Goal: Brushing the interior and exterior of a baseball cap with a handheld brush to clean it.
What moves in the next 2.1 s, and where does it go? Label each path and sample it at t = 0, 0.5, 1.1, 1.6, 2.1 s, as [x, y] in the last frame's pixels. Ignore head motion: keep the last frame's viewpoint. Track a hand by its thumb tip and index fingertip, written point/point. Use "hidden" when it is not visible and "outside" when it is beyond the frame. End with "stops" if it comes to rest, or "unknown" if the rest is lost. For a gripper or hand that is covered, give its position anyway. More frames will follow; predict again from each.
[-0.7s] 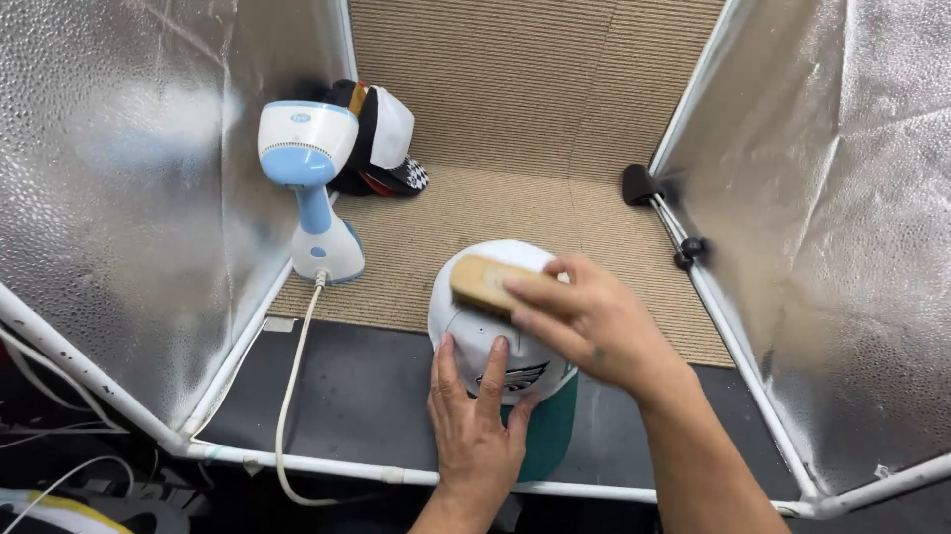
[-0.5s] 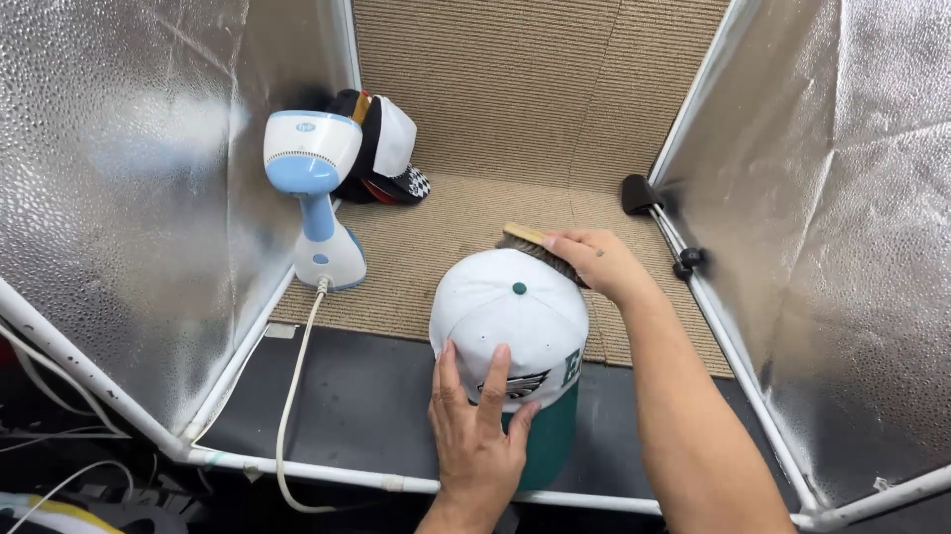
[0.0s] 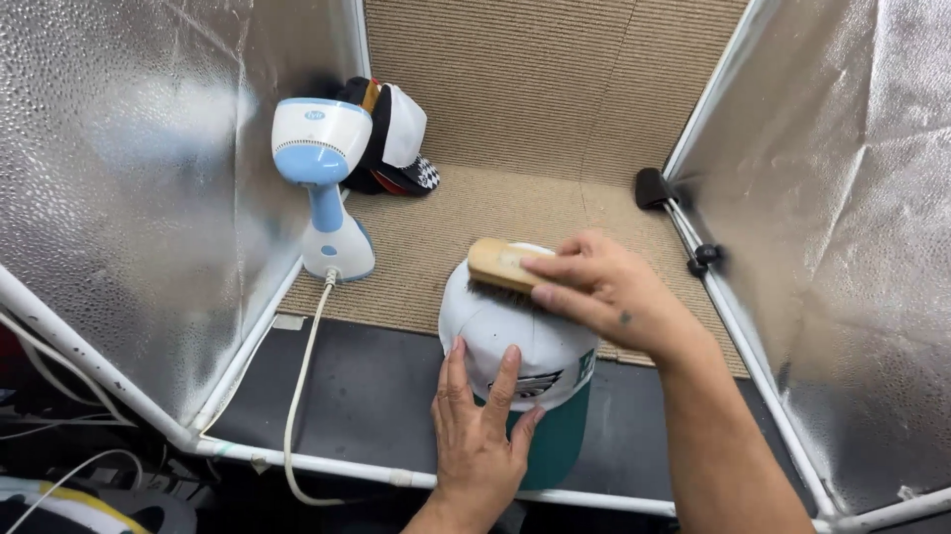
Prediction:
wooden handheld brush: [510, 273] [573, 235] [611, 311] [606, 344] [583, 263]
right hand: [542, 296]/[523, 264] [593, 234]/[582, 217] [589, 288]/[600, 304] [617, 342]/[608, 336] [602, 257]/[603, 290]

